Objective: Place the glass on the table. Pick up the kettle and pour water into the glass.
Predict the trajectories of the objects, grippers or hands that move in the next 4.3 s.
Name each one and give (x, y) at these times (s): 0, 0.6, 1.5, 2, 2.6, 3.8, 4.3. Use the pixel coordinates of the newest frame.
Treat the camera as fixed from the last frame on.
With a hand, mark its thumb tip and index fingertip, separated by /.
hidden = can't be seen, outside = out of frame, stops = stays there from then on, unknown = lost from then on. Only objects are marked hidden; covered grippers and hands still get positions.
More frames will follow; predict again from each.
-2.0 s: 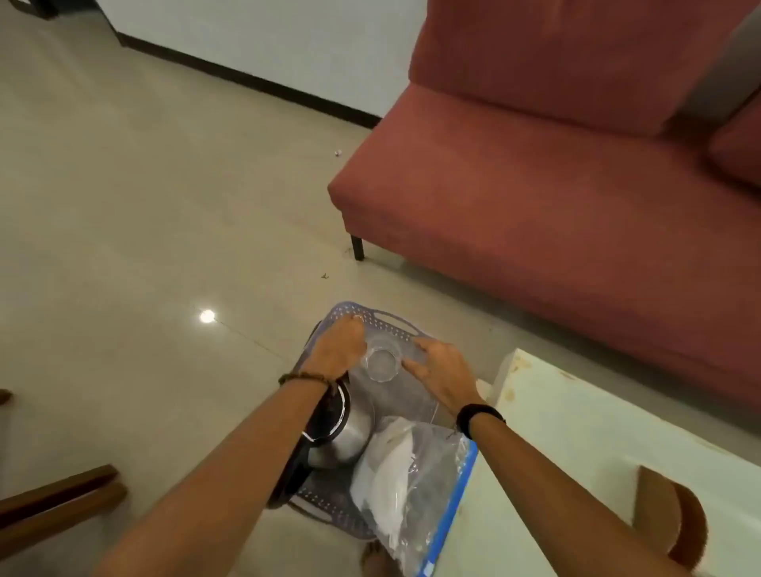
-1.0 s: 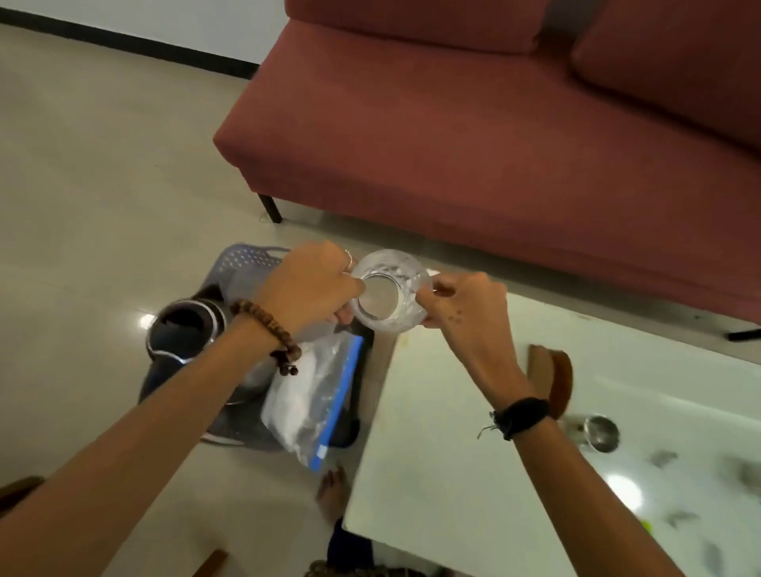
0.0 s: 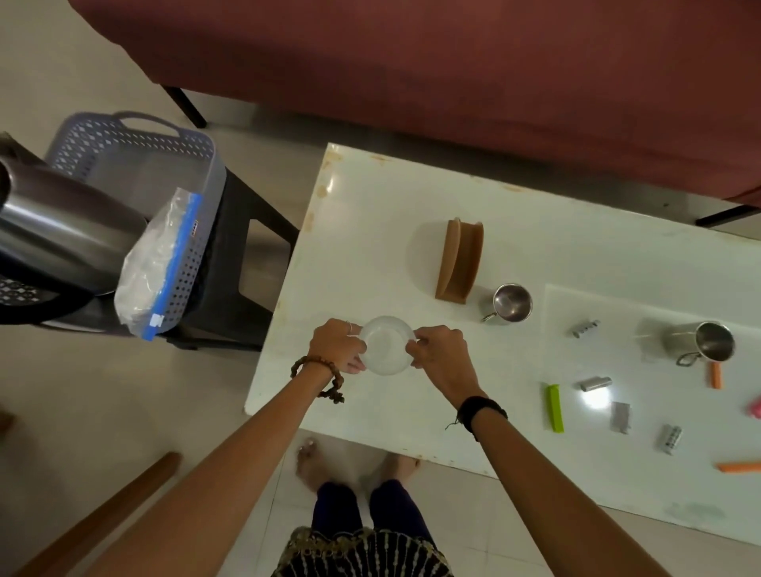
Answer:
steel kettle with black handle: (59, 238) (59, 238) (59, 238) (42, 215) outside (449, 449) (444, 439)
left hand: (360, 350)/(360, 332) (358, 354)/(361, 335) (38, 342)/outside (62, 330)/(0, 282) (67, 353)/(7, 306) (361, 357)/(358, 329) (363, 358)/(359, 332)
right hand: (412, 344)/(414, 353) (413, 353)/(411, 364) outside outside outside (435, 449)/(464, 499) (392, 410)/(418, 448)

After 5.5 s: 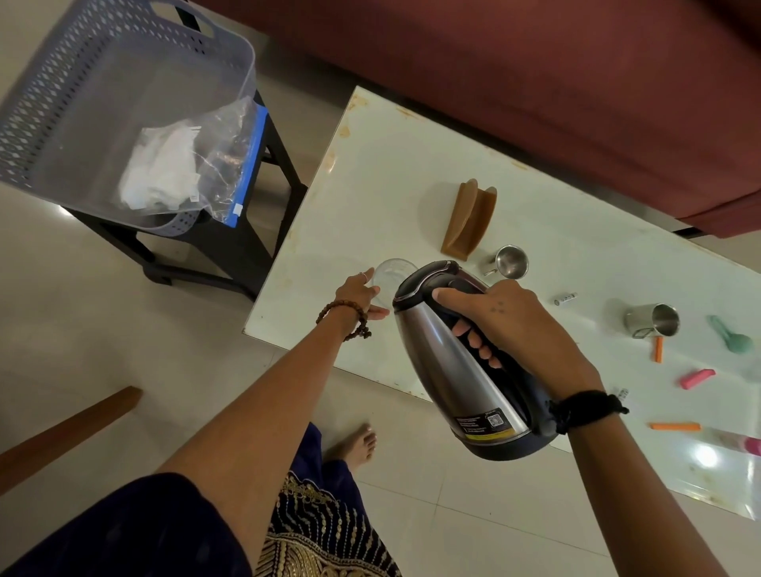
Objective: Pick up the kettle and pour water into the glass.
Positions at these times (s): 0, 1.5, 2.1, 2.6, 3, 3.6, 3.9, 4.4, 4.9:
steel kettle with black handle: (467, 359) (470, 364) (471, 362) (465, 364) (398, 315) (84, 83) (98, 65) (103, 59) (138, 105)
left hand: (374, 288)/(369, 267) (373, 288)/(369, 267) (373, 288)/(367, 268) (375, 297)/(368, 260) (299, 313)/(272, 235) (35, 191)/outside (54, 202)/outside (48, 181)/outside (52, 193)/outside
right hand: (436, 294)/(454, 334) (442, 297)/(458, 337) (441, 292)/(455, 336) (470, 322)/(475, 367) (422, 307)/(418, 375) outside outside outside outside

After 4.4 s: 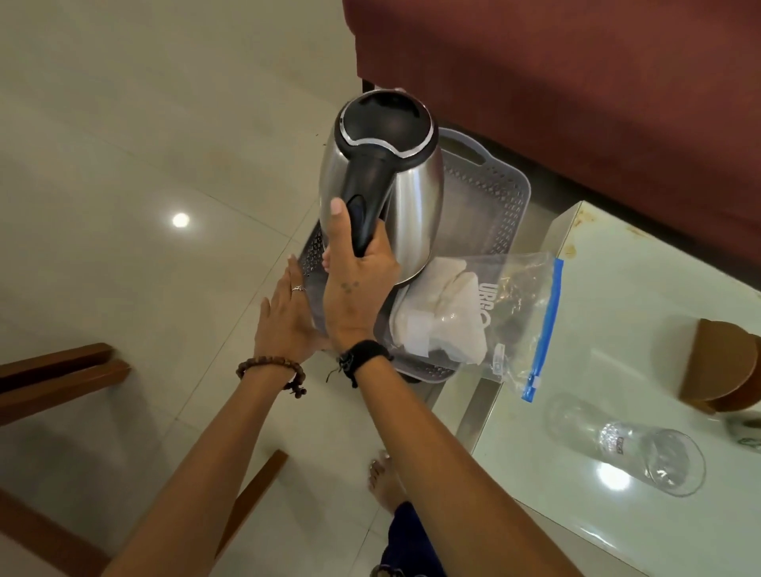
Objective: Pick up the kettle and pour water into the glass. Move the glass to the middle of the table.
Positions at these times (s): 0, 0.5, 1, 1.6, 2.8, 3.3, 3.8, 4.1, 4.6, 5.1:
clear drinking glass: (654, 453) (654, 453) (654, 453) (654, 453) outside outside outside stops
steel kettle with black handle: (383, 190) (384, 221) (350, 229) stops
left hand: (339, 318)/(291, 252) (340, 329)/(300, 255) (508, 464)/(477, 421) (654, 488)/(649, 417) outside outside outside outside outside (510, 384)/(478, 313)
right hand: (333, 205)/(335, 232) (331, 267)/(336, 260) (534, 423)/(549, 419) (663, 500)/(690, 440) outside outside outside outside outside (549, 312)/(524, 270)

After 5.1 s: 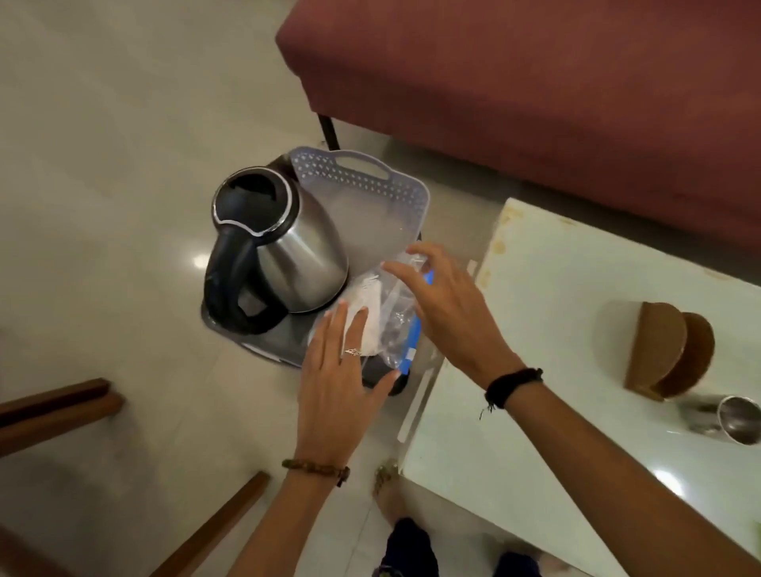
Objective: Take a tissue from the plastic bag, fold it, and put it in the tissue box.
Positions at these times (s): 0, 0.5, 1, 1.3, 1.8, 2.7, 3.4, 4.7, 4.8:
clear plastic bag with blue zipper: (383, 314) (378, 302) (427, 297) (594, 365) (664, 431) (668, 433) (676, 438) (700, 443) (705, 451)
left hand: (396, 381)/(356, 315) (369, 331)/(384, 299) (403, 312)/(419, 311) (565, 324)/(577, 293) (609, 394)/(625, 397) (604, 389)/(611, 402) (658, 424)/(664, 422) (662, 423)/(685, 448) (681, 433)/(689, 450)
right hand: (428, 308)/(394, 269) (427, 305)/(402, 279) (470, 289)/(471, 264) (621, 315)/(621, 310) (684, 422)/(676, 415) (753, 436)/(753, 429) (687, 419)/(680, 413) (669, 458)/(655, 429) (659, 453)/(646, 422)

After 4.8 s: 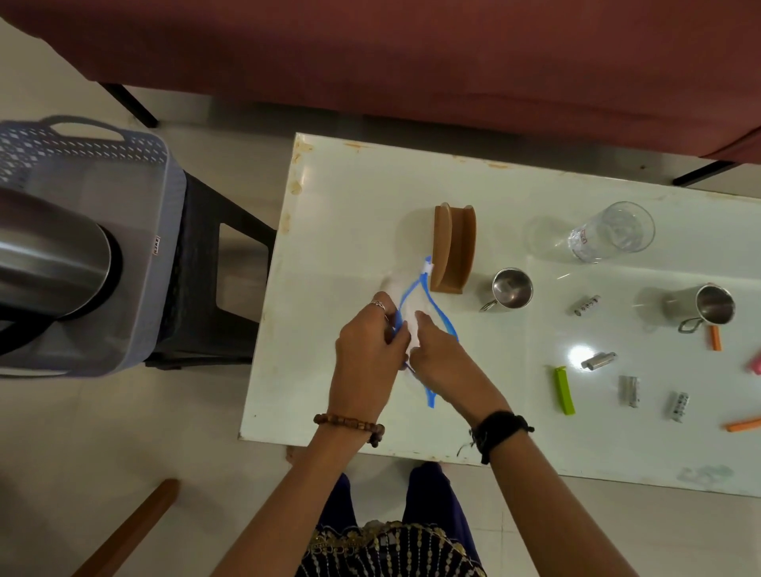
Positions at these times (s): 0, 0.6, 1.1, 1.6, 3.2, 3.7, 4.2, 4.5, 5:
clear plastic bag with blue zipper: (416, 327) (417, 356) (415, 346) (365, 349) (405, 392) stops
white paper tissue: hidden hidden (415, 339) (494, 357) (447, 293) (460, 301) (473, 288) (478, 295) (481, 298)
left hand: (405, 317)/(398, 331) (366, 300)/(373, 312) (364, 317)/(370, 312) (333, 329)/(320, 319) (439, 268)/(437, 268) unknown
right hand: (406, 341)/(406, 316) (401, 369)/(419, 306) (435, 332)/(428, 329) (511, 346)/(502, 348) (455, 292)/(457, 274) (509, 271)/(483, 262) (525, 250)/(512, 245) (528, 270)/(518, 248) (537, 272)/(521, 254)

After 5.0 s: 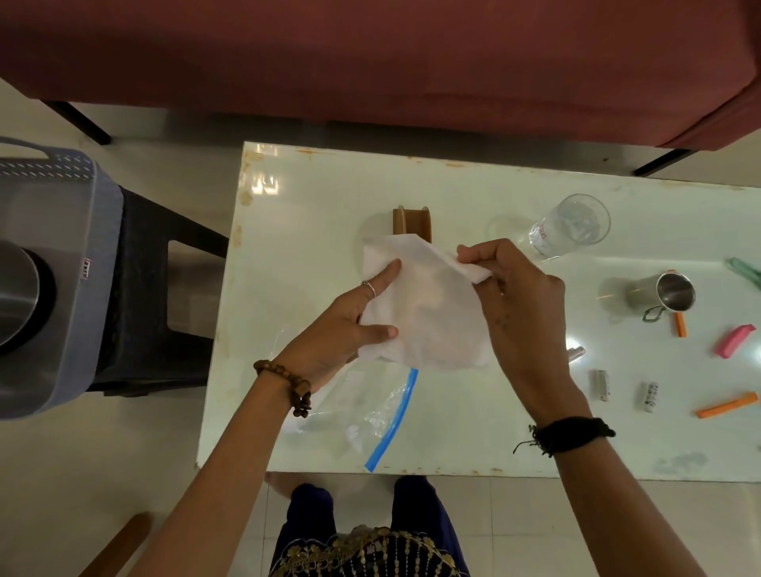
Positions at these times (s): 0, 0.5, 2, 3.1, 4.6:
white paper tissue: (426, 303) (422, 290) (392, 290) (412, 311) (435, 235)
left hand: (401, 324)/(403, 253) (392, 334)/(385, 251) (372, 321)/(384, 254) (374, 276)/(385, 271) (418, 274)/(425, 242)
right hand: (480, 272)/(462, 254) (460, 276)/(448, 275) (461, 343)/(380, 310) (422, 322)/(420, 292) (427, 278)/(443, 211)

